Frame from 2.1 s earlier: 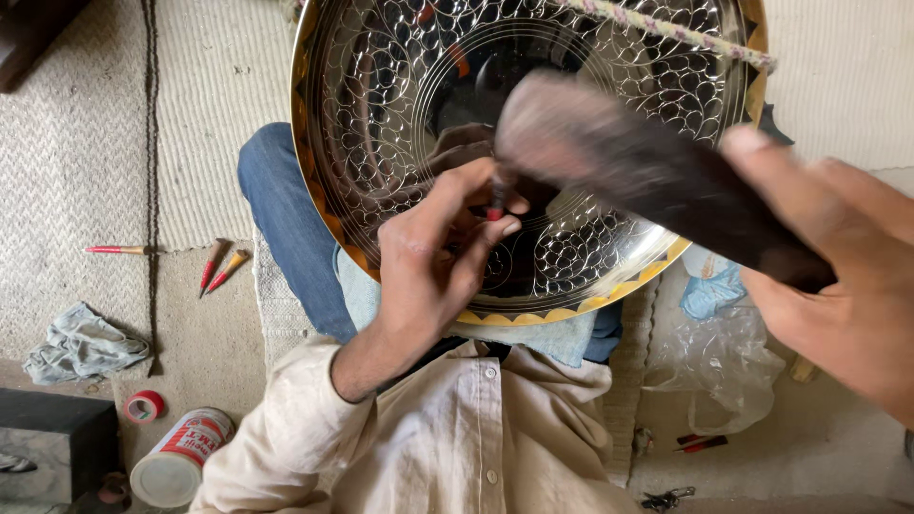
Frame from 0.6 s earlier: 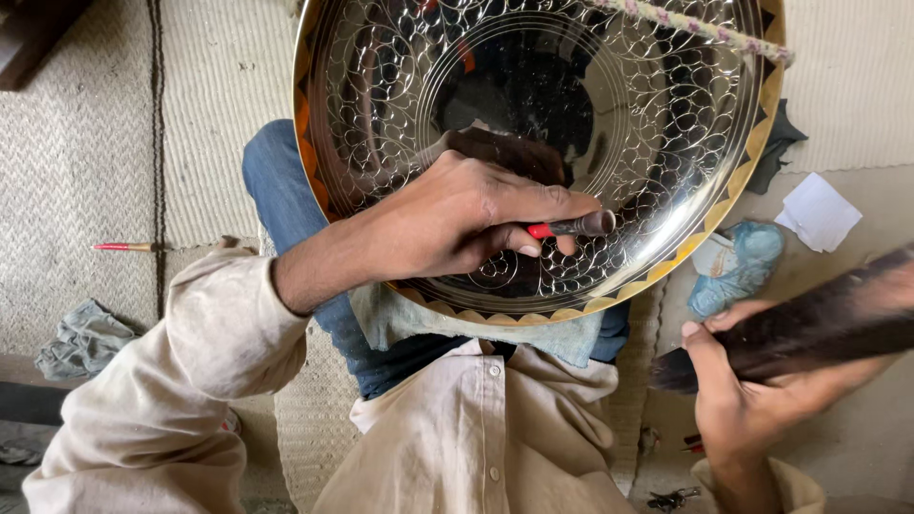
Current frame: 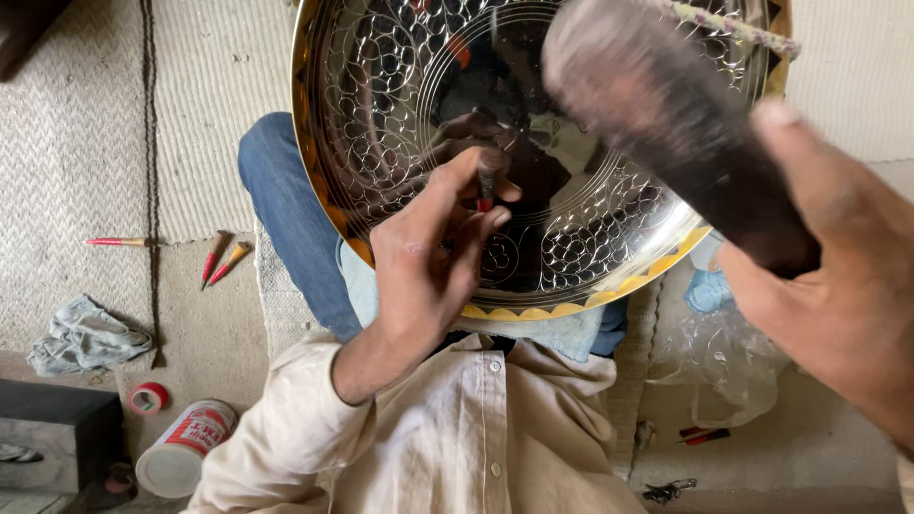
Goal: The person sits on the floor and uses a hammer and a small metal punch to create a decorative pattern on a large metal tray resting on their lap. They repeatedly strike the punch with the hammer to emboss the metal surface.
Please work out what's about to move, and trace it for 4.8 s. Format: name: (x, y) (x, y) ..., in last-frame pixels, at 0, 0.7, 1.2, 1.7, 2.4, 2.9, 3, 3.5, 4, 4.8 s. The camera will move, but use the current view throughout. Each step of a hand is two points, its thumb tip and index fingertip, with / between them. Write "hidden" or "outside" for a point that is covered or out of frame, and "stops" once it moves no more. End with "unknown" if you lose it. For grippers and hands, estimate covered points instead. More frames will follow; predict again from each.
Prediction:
dark wooden mallet: (683, 136) (661, 192) (724, 276) (703, 391) (709, 366) (637, 361) (726, 433) (679, 275) (678, 160) (707, 271)
metal punch with red band: (486, 191) (524, 204) (563, 246) (558, 309) (564, 291) (555, 316) (559, 314) (487, 201) (489, 207) (554, 259)
left hand: (487, 212)/(487, 152) (515, 218)/(537, 167) (498, 250)/(590, 227) (524, 304)/(590, 318) (526, 279)/(621, 295) (516, 308)/(594, 327) (530, 316)/(608, 332) (501, 228)/(490, 169) (499, 236)/(491, 177) (493, 257)/(577, 241)
right hand: (719, 244)/(727, 134) (734, 271)/(715, 163) (680, 332)/(739, 265) (625, 350)/(669, 349) (614, 349)/(662, 344) (608, 367)/(667, 380) (636, 360)/(686, 368) (655, 322)/(726, 296) (726, 271)/(754, 192) (676, 339)/(720, 280)

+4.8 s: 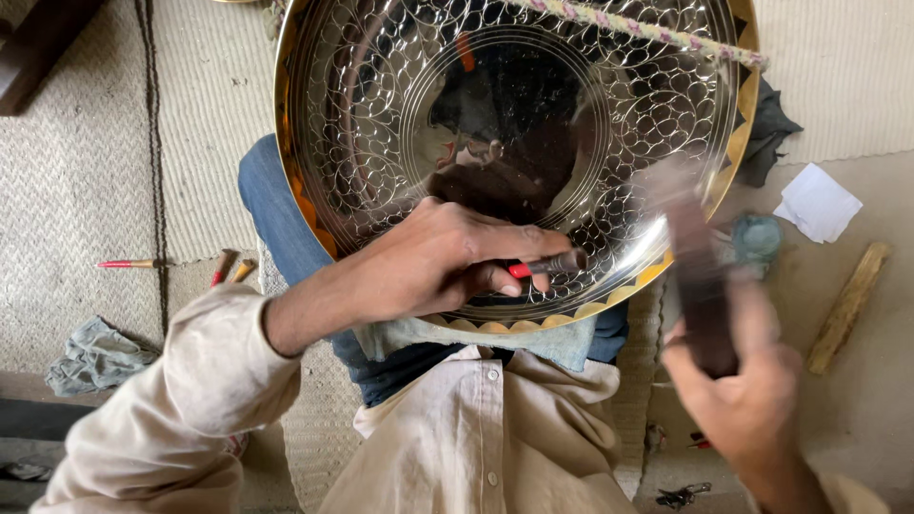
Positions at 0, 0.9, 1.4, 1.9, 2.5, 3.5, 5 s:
dark wooden mallet: (700, 271) (671, 355) (664, 295) (617, 152) (682, 232) (711, 348) (615, 141)
metal punch with red band: (543, 266) (555, 303) (475, 212) (457, 224) (536, 243) (566, 302) (483, 224)
left hand: (484, 265)/(564, 247) (508, 303)/(602, 295) (491, 234)/(485, 181) (480, 246)/(449, 197) (507, 261)/(560, 214) (504, 284)/(610, 300) (498, 253)/(480, 195)
right hand: (672, 341)/(712, 280) (627, 381)/(700, 368) (647, 343)/(710, 303) (686, 245)/(690, 142) (700, 315)/(736, 210) (647, 367)/(696, 351) (701, 224)/(665, 108)

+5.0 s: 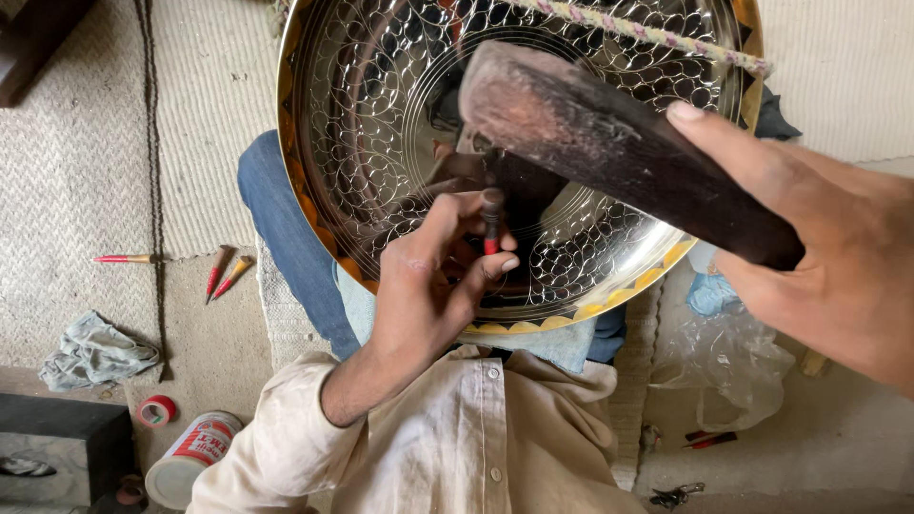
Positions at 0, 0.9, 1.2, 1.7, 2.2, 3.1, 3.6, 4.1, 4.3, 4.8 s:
dark wooden mallet: (628, 150) (697, 320) (791, 412) (693, 285) (662, 184) (683, 240) (811, 386) (673, 246) (659, 207) (626, 123)
metal punch with red band: (493, 230) (589, 292) (586, 316) (573, 267) (513, 232) (558, 227) (592, 286) (564, 235) (526, 218) (480, 218)
left hand: (507, 258)/(490, 201) (517, 289)/(619, 276) (546, 310)/(621, 315) (497, 280)/(578, 253) (515, 255)/(519, 200) (523, 234)/(579, 198) (528, 273)/(627, 273) (496, 256)/(575, 206) (514, 235)/(532, 172) (499, 237)/(480, 190)
right hand: (711, 234)/(682, 119) (652, 372)/(728, 323) (671, 385)/(807, 395) (695, 348)/(751, 292) (723, 271)/(740, 160) (731, 299)/(754, 228) (708, 358)/(856, 364) (709, 318)/(744, 242) (725, 284)/(742, 182) (740, 199)/(692, 81)

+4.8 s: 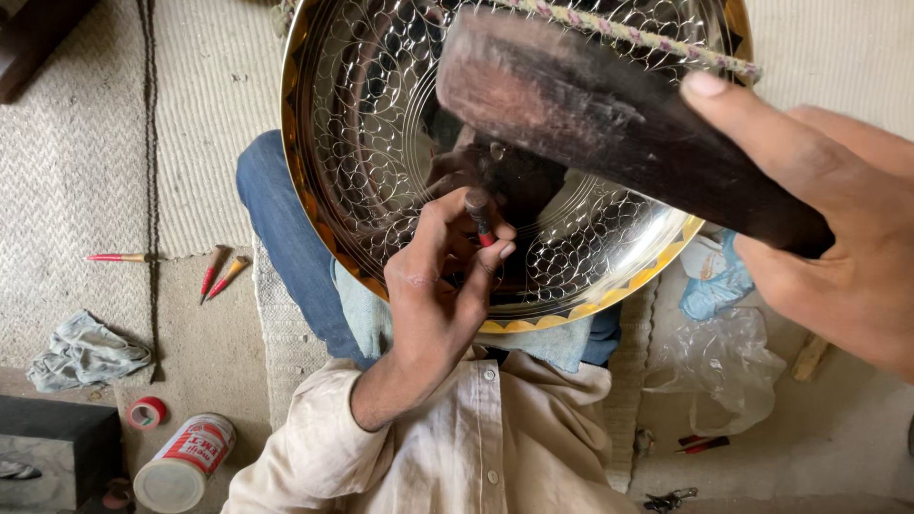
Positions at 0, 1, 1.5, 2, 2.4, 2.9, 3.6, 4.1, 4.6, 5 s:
dark wooden mallet: (628, 131) (774, 327) (655, 336) (708, 366) (735, 364) (759, 247) (652, 220) (685, 181) (615, 218) (648, 278)
metal punch with red band: (481, 224) (583, 264) (587, 303) (590, 304) (589, 294) (542, 220) (456, 216) (459, 220) (479, 226) (526, 247)
left hand: (499, 243)/(482, 196) (559, 274)/(630, 236) (558, 295)/(639, 310) (553, 296)/(633, 310) (557, 300)/(645, 299) (525, 233)/(563, 179) (477, 247)/(458, 185) (477, 248)/(449, 177) (474, 247)/(485, 169) (464, 270)/(540, 214)
right hand: (741, 207)/(695, 91) (667, 367)/(763, 342) (639, 372)/(695, 366) (640, 363)/(740, 376) (655, 355)/(716, 364) (737, 306)/(848, 245) (680, 292)/(721, 198) (720, 265)/(789, 171) (688, 283)/(656, 190) (687, 356)/(701, 274)

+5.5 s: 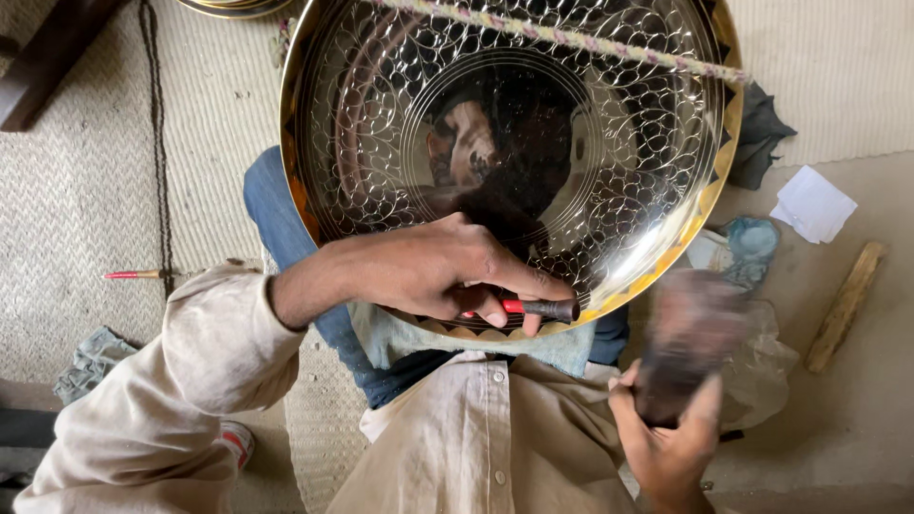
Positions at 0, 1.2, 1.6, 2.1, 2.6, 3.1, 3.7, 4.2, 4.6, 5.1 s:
dark wooden mallet: (685, 347) (569, 153) (542, 186) (630, 143) (656, 202) (685, 274) (699, 272) (629, 226) (604, 203) (685, 230)
metal punch with red band: (536, 307) (428, 233) (420, 240) (437, 237) (505, 223) (532, 274) (509, 242) (490, 227) (460, 224) (503, 234)
left hand: (478, 304)/(571, 297) (450, 246)/(418, 204) (450, 254)/(407, 227) (458, 260)/(425, 211) (480, 263)/(508, 191) (488, 290)/(563, 251) (481, 273)/(527, 210) (473, 257)/(497, 191) (464, 257)/(455, 204) (454, 270)/(518, 204)
right hand: (620, 380)/(671, 348) (683, 223)/(613, 127) (688, 231)/(585, 172) (697, 239)/(682, 120) (716, 279)/(661, 151) (661, 358)/(724, 259) (666, 352)/(753, 262) (687, 309)/(676, 205) (688, 271)/(644, 171) (693, 321)/(725, 217)

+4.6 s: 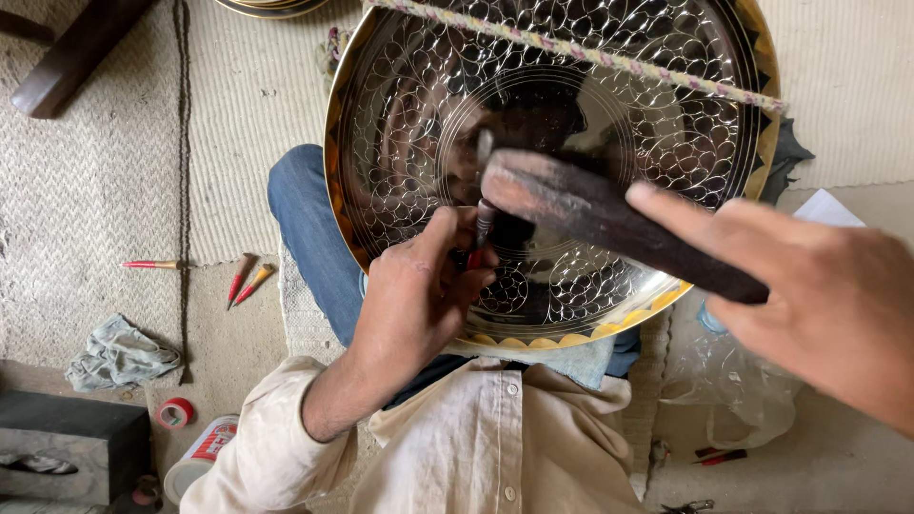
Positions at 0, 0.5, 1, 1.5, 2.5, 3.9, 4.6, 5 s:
dark wooden mallet: (621, 224) (702, 256) (646, 292) (638, 292) (834, 295) (702, 106) (665, 279) (648, 323)
metal punch with red band: (480, 240) (522, 251) (524, 256) (521, 258) (532, 258) (471, 255) (541, 262) (565, 294)
left hand: (481, 272)/(476, 220) (471, 284)/(538, 223) (478, 288)/(531, 251) (480, 281)/(534, 238) (514, 288)/(552, 221) (488, 277)/(461, 231) (497, 291)/(555, 229) (512, 310)/(591, 276)
right hand: (703, 296)/(663, 196) (706, 346)/(744, 246) (685, 372)/(690, 282) (671, 371)/(681, 284) (721, 351)/(840, 270) (720, 239)/(758, 92) (714, 357)/(706, 255) (653, 384)/(713, 320)

